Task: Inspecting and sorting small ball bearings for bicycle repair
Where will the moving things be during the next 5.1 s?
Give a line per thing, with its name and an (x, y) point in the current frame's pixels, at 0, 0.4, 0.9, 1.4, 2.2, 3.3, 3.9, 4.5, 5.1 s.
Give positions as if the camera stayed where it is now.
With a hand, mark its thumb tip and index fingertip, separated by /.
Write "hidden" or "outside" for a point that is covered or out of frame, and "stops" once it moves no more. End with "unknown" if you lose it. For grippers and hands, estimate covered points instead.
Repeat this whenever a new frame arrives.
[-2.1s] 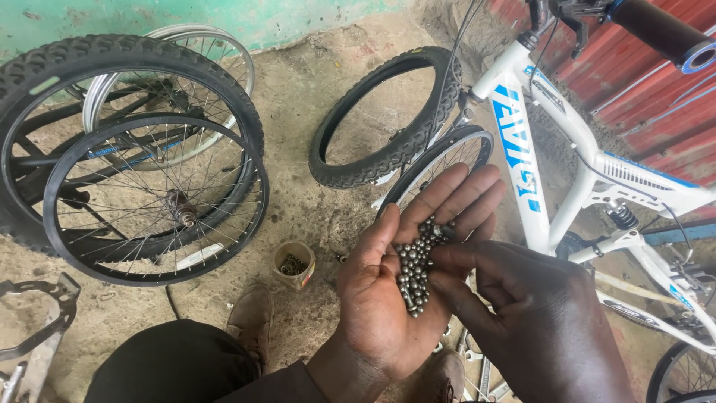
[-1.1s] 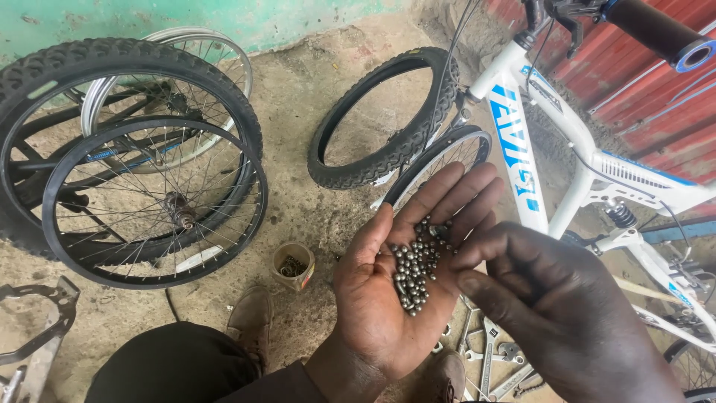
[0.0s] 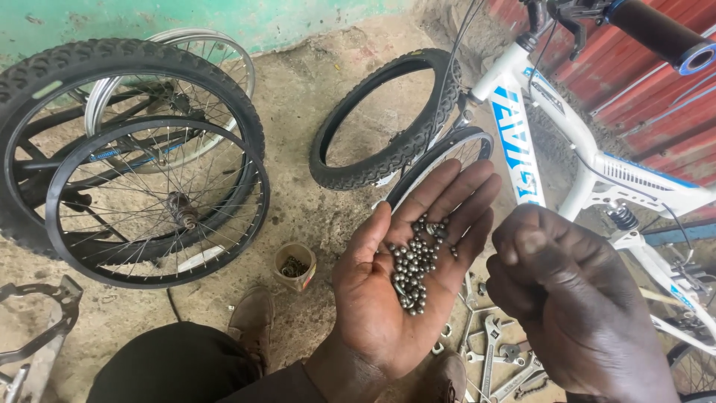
handful of steel ball bearings: (415, 265) (421, 273) (423, 280) (421, 269) (423, 273) (431, 251) (504, 292) (443, 233) (367, 288)
left hand: (383, 207)/(457, 163) (391, 216)/(461, 178) (398, 218)/(471, 184) (386, 214)/(458, 175) (393, 215)/(472, 178) (412, 209)/(466, 169) (497, 245)/(532, 206) (420, 175)/(471, 134) (318, 222)/(403, 167)
right hand: (527, 239)/(513, 258) (466, 279)/(451, 273) (443, 312)/(436, 280) (509, 274)/(484, 267) (460, 279)/(459, 253) (551, 243)/(548, 254) (493, 290)/(479, 280) (585, 174)/(581, 165) (476, 266)/(464, 258)

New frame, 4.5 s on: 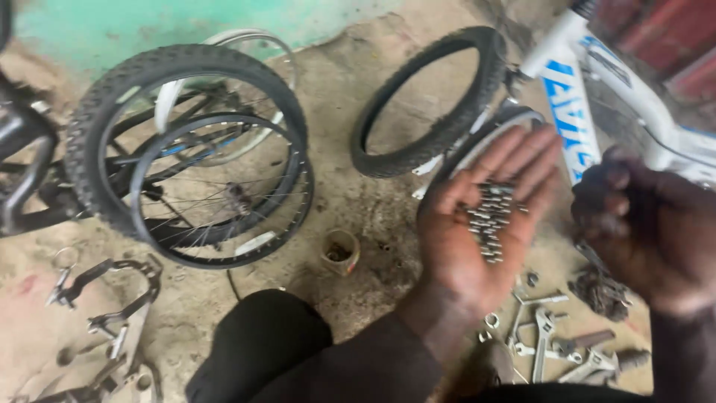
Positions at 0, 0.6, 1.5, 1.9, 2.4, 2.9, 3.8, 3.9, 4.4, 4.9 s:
handful of steel ball bearings: (489, 219) (421, 258) (445, 244) (452, 254) (457, 253) (456, 253) (460, 254) (459, 252) (457, 244) (457, 251)
left hand: (468, 167)/(516, 130) (379, 202)/(453, 156) (417, 202)/(492, 158) (423, 208)/(497, 166) (422, 207)/(500, 163) (418, 210)/(501, 165) (428, 209)/(494, 171) (427, 209)/(492, 168) (423, 208)/(493, 169) (421, 208)/(491, 168)
right hand: (635, 168)/(630, 159) (521, 252)/(510, 245) (477, 277)/(487, 242) (497, 265)/(504, 248) (515, 272)/(514, 258) (492, 303)/(482, 278) (496, 254)/(498, 228) (496, 258)/(503, 234) (472, 318)/(467, 284) (516, 270)/(513, 258)

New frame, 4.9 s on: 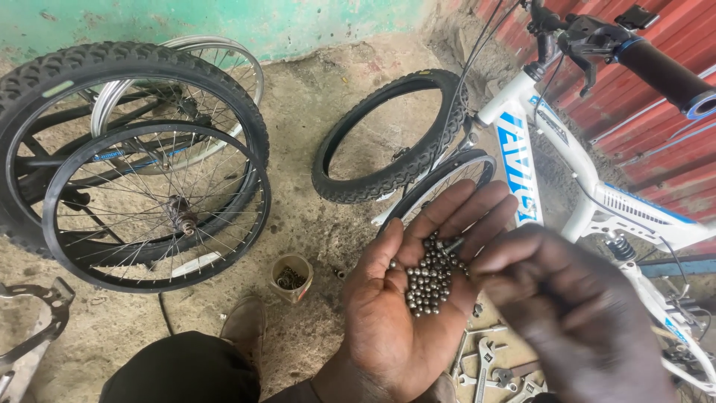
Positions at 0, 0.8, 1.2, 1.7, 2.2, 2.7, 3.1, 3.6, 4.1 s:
handful of steel ball bearings: (431, 276) (434, 280) (433, 282) (434, 295) (431, 298) (429, 286) (423, 283) (429, 288) (432, 292)
left hand: (395, 227)/(470, 187) (394, 225)/(473, 182) (398, 228)/(479, 185) (405, 230)/(484, 195) (389, 226)/(479, 194) (388, 223)/(471, 183) (390, 228)/(458, 180) (399, 231)/(477, 184) (405, 236)/(482, 189)
right hand: (486, 295)/(484, 283) (477, 332)/(468, 307) (465, 331)/(455, 309) (448, 317)/(429, 262) (445, 313)/(428, 287) (475, 295)/(467, 262) (493, 286)/(487, 271) (469, 295)/(469, 269) (476, 299)/(474, 268)

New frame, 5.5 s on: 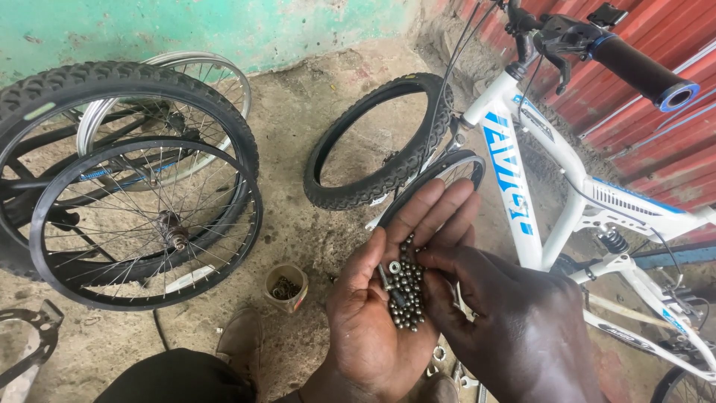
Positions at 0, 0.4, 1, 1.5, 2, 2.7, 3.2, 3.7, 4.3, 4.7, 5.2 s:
handful of steel ball bearings: (405, 287) (398, 287) (398, 291) (401, 290) (406, 298) (396, 298) (337, 265) (313, 253) (308, 249) (272, 191) (259, 185)
small bunch of ball bearings: hidden hidden (513, 226) hidden hidden hidden hidden (451, 332) (510, 315) hidden hidden
left hand: (376, 235)/(444, 185) (369, 238)/(428, 181) (365, 235)/(439, 183) (368, 235)/(438, 189) (376, 244)/(442, 209) (374, 240)/(434, 204) (308, 224)/(357, 180) (280, 203)/(335, 166) (275, 200)/(330, 157) (247, 144)/(296, 102) (227, 131)/(276, 86)
right hand: (440, 290)/(432, 267) (467, 270)/(460, 270) (522, 217)/(503, 225) (475, 244)/(462, 231) (434, 287)/(427, 263) (509, 231)/(493, 251) (512, 242)/(508, 234) (542, 319)/(454, 283) (529, 293)/(516, 277) (445, 304)/(440, 303) (413, 314)/(407, 310)

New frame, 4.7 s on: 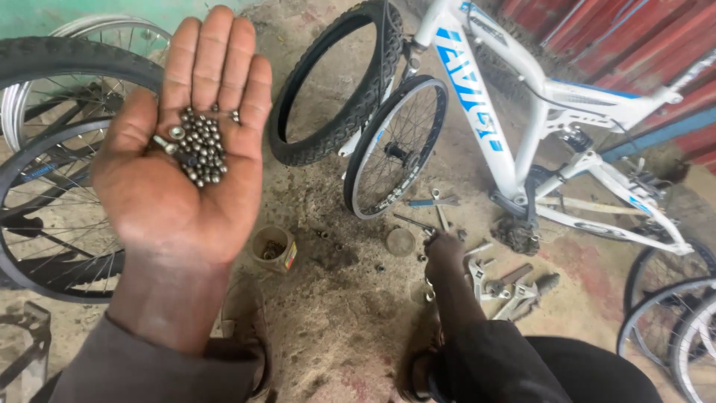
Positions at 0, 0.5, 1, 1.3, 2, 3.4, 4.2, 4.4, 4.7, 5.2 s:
handful of steel ball bearings: (198, 147) (173, 141) (172, 148) (172, 132) hidden hidden hidden hidden hidden hidden
translucent plastic parts jar: (273, 249) (273, 249) (273, 249) (273, 249) (273, 249) (319, 275) (354, 282) (349, 284) (353, 286) (370, 300)
left hand: (146, 94)/(193, 30) (110, 80)/(160, 12) (102, 86)/(150, 19) (136, 85)/(144, 50) (267, 223)/(277, 240) (309, 258)/(320, 268) (318, 263)/(335, 260) (303, 256)/(329, 252) (315, 255)/(337, 251) (332, 256)/(350, 263)
right hand: (438, 237)/(434, 238) (411, 252)/(405, 250) (407, 270)/(404, 271) (392, 282)/(389, 284) (357, 308)/(358, 307) (343, 298)/(325, 296) (369, 332)/(370, 332) (366, 325)/(368, 323) (355, 313)/(360, 309) (340, 294)/(351, 305)

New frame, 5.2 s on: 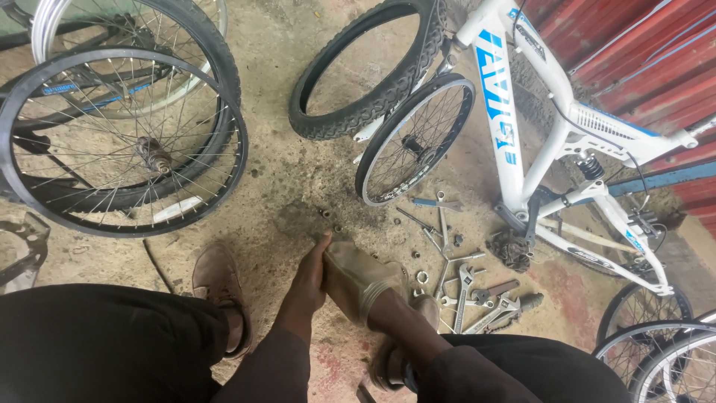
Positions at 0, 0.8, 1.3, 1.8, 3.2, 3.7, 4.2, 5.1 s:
translucent plastic parts jar: (358, 282) (360, 280) (368, 284) (360, 283) (314, 264) (310, 265) (307, 258) (288, 236)
small metal bike parts: hidden hidden hidden hidden hidden hidden (314, 265) (334, 230)
left hand: (326, 234)/(340, 246) (329, 231)/(344, 240) (338, 232)/(355, 248) (349, 231)/(335, 249) (283, 271)/(305, 275) (289, 272)/(305, 271) (292, 265)/(303, 262) (284, 249)/(300, 243)
right hand: (329, 271)/(338, 284) (339, 267)/(340, 288) (344, 272)/(350, 274) (329, 261)/(337, 268) (286, 272)/(282, 272) (310, 271)/(299, 277) (324, 258)/(312, 261) (347, 223)/(335, 220)

